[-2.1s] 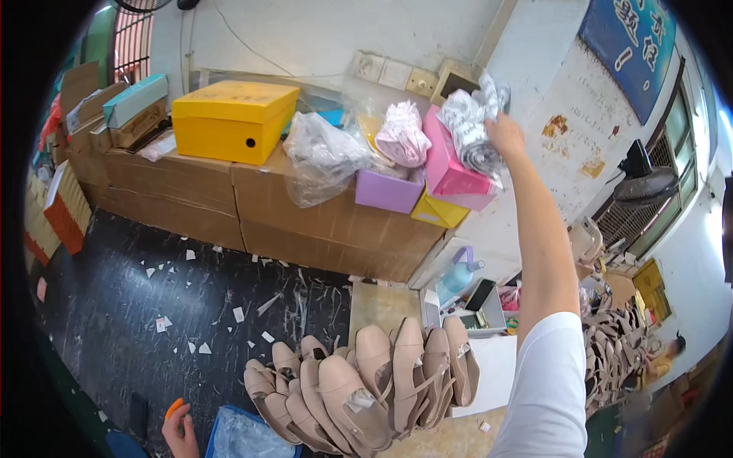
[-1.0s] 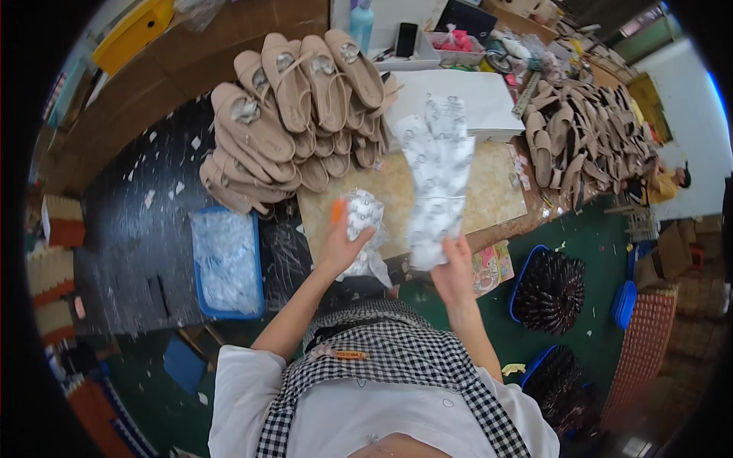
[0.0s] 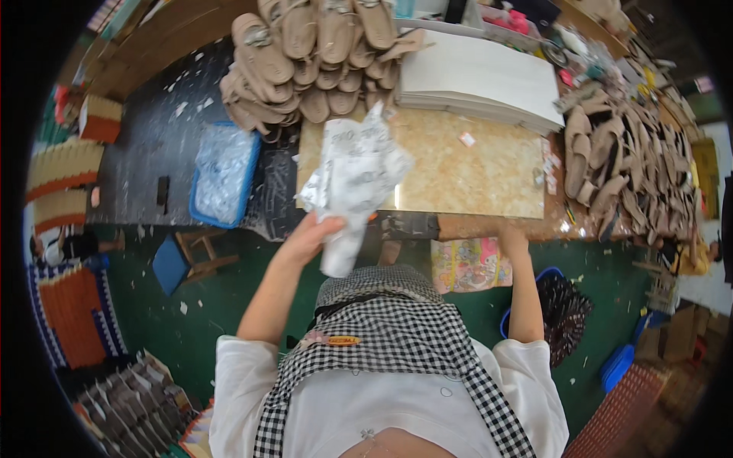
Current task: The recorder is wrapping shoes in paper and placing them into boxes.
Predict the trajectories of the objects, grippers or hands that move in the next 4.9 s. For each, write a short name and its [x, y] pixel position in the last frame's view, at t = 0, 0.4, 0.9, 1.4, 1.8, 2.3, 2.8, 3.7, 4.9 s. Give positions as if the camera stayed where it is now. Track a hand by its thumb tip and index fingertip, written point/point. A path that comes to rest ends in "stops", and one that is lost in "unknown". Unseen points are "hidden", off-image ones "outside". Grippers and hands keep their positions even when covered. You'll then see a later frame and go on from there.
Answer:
stack of printed white wrappers: [355, 183] [390, 175] [332, 183] [331, 183] [333, 182] [341, 188] [336, 180] [327, 175] [307, 147]
left hand: [342, 223]/[349, 203] [380, 221]/[379, 201] [326, 201]/[331, 193] [317, 203]/[322, 192] [322, 204]/[323, 190] [298, 184]/[312, 179] [281, 186]/[284, 182] [275, 178]/[282, 180] [247, 164]/[240, 140]
right hand: [496, 235]/[503, 237] [405, 196]/[402, 183] [358, 210]/[385, 170] [383, 183]/[368, 185] [355, 192]/[353, 189] [384, 168]/[375, 174] [389, 156]/[393, 155] [398, 169]/[395, 170] [307, 119]/[315, 131]

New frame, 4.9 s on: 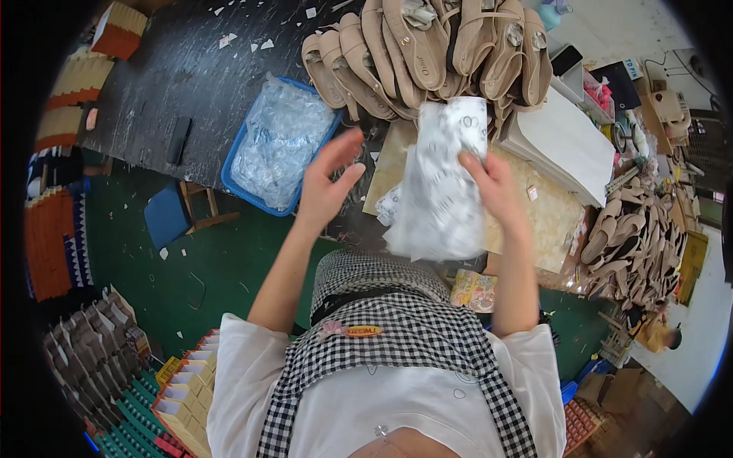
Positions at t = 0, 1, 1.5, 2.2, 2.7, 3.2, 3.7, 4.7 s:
stack of printed white wrappers: [444, 183] [442, 200] [434, 200] [306, 184] [246, 139] [220, 128] [239, 96] [271, 94]
left hand: [370, 176]/[362, 137] [400, 191]/[401, 182] [405, 179]/[405, 175] [283, 145]/[300, 147] [246, 113]/[260, 115] [216, 106]/[228, 120] [210, 90]/[212, 100] [298, 140]/[303, 125]
right hand: [461, 157]/[455, 167] [521, 171]/[512, 168] [510, 174]/[508, 170] [317, 154]/[312, 113] [254, 136]/[265, 120] [221, 86]/[234, 76] [276, 109]/[282, 107] [331, 155]/[326, 148]

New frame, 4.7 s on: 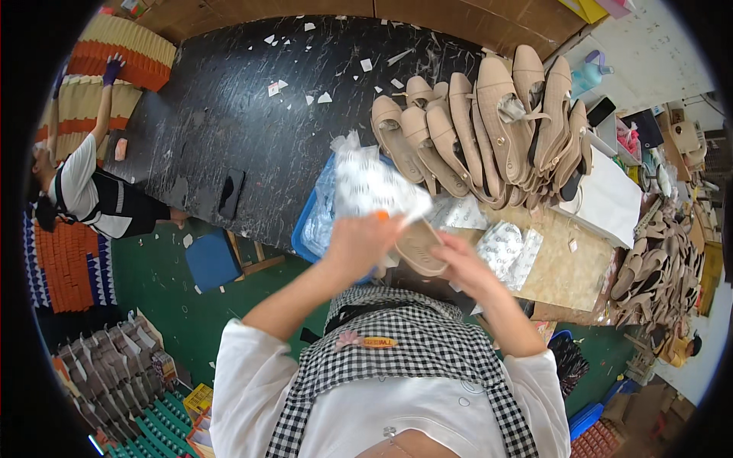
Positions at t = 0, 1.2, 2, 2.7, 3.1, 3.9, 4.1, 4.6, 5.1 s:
stack of printed white wrappers: [364, 183] [372, 184] [347, 140] [380, 184] [383, 187] [358, 176] [373, 181] [335, 189] [327, 203]
beige slingback shoe: [415, 240] [420, 17] [420, 17] [420, 17] [420, 17] hidden hidden hidden hidden
beige slingback shoe: [502, 120] [506, 153] [396, 61] [412, 45] stops
beige slingback shoe: hidden hidden [536, 94] [536, 94] [538, 148] [446, 69] stops
beige slingback shoe: hidden hidden [505, 114] [505, 114] [505, 114] [505, 114] [505, 118] [405, 207] [349, 201]
left hand: [398, 234]/[400, 219] [375, 143]/[367, 145] [347, 129]/[351, 138] [360, 153]/[351, 164] [379, 155]/[366, 165] [344, 158]/[339, 171] [370, 167]/[361, 176] [339, 171]/[329, 181] [383, 252]/[385, 236]
right hand: [429, 250]/[417, 237] [516, 231]/[513, 212] [397, 99]/[389, 92] [545, 151]/[550, 146] [590, 187]/[587, 169] [471, 173]/[473, 162] [523, 149]/[530, 140] [463, 237]/[439, 213] [377, 221]/[372, 206]

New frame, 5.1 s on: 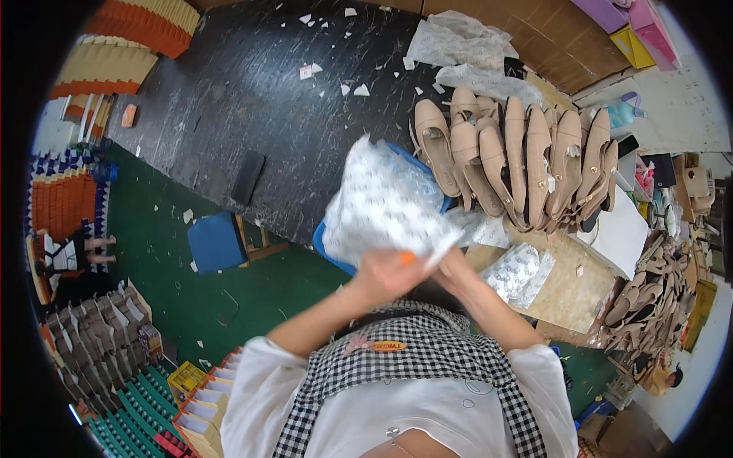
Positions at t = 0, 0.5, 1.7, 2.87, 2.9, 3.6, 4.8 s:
stack of printed white wrappers: [372, 212] [344, 185] [367, 184] [357, 176] [359, 178] [416, 194] [304, 118]
beige slingback shoe: [395, 212] [275, 17] stops
beige slingback shoe: hidden hidden [459, 186] [311, 30] stops
beige slingback shoe: hidden hidden hidden [599, 151] [599, 151] [595, 158] [324, 8]
left hand: [424, 269]/[431, 254] [319, 175]/[320, 192] [379, 184]/[364, 197] [329, 159]/[334, 168] [333, 159]/[338, 169] [411, 193]/[405, 191] [297, 158]/[299, 184]
right hand: [417, 234]/[411, 216] [475, 197]/[480, 189] [489, 215]/[496, 210] [413, 184]/[412, 179] [447, 189]/[446, 183] [583, 207]/[587, 208] [320, 174]/[315, 160]

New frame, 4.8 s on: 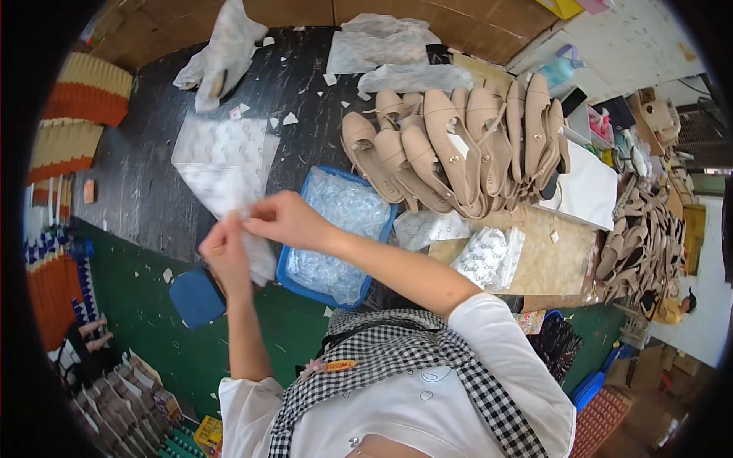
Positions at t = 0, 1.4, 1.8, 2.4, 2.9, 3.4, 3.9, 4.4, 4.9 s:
stack of printed white wrappers: [227, 172] [306, 211] [292, 228] [314, 216] [298, 220] hidden hidden hidden hidden
single printed white wrapper: [429, 228] [429, 228] [429, 228] [429, 228] [429, 228] [429, 228] [419, 233] [414, 254] [406, 296]
beige slingback shoe: [452, 147] [397, 307] [301, 182] [277, 45] stops
beige slingback shoe: hidden [432, 181] [432, 181] [435, 178] [377, 234] [274, 172] [251, 88] stops
left hand: [230, 212]/[239, 235] [297, 200]/[293, 203] [329, 261]/[330, 241] [303, 208]/[311, 213] [310, 216]/[309, 218] [303, 257]/[303, 239] [395, 270]/[396, 252] [411, 262]/[405, 242] [364, 244]/[400, 243]
right hand: [253, 222]/[248, 209] [434, 313]/[408, 299] [327, 214]/[321, 195] [462, 193]/[468, 188] [417, 257]/[410, 227] [275, 198]/[274, 166] [444, 225]/[445, 219] [414, 242]/[421, 226] [425, 340]/[422, 337]

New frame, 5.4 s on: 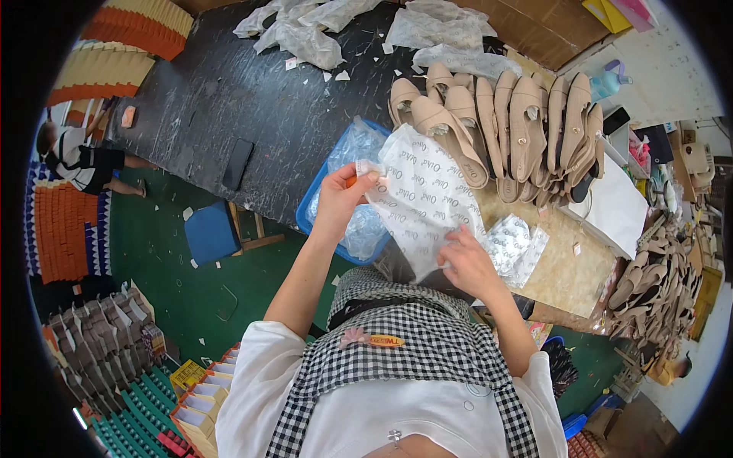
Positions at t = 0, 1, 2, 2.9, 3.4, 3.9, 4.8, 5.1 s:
rolled bundle of printed white wrappers: [506, 240] [506, 240] [506, 240] [506, 240] [498, 238] [441, 220] stops
folded stack of printed white wrappers: [529, 256] [529, 256] [529, 256] [529, 256] [529, 249] [526, 239] [400, 179] [382, 150]
single printed white wrapper: [424, 197] [397, 186] [390, 148] hidden hidden hidden hidden hidden
beige slingback shoe: [586, 140] [586, 140] [586, 149] hidden hidden hidden [482, 18] [482, 18]
left hand: [373, 175]/[379, 168] [410, 187]/[415, 186] [391, 164]/[384, 162] [421, 213]/[427, 191] [476, 257]/[477, 210] [520, 238]/[505, 207] [371, 141]/[379, 152] [415, 146]/[410, 147]
right hand: [447, 263]/[442, 256] [424, 199]/[425, 192] [583, 179]/[584, 175] [435, 164]/[429, 140] [532, 260]/[529, 259] [527, 256]/[521, 253] [494, 182]/[491, 180] [560, 150]/[578, 142]

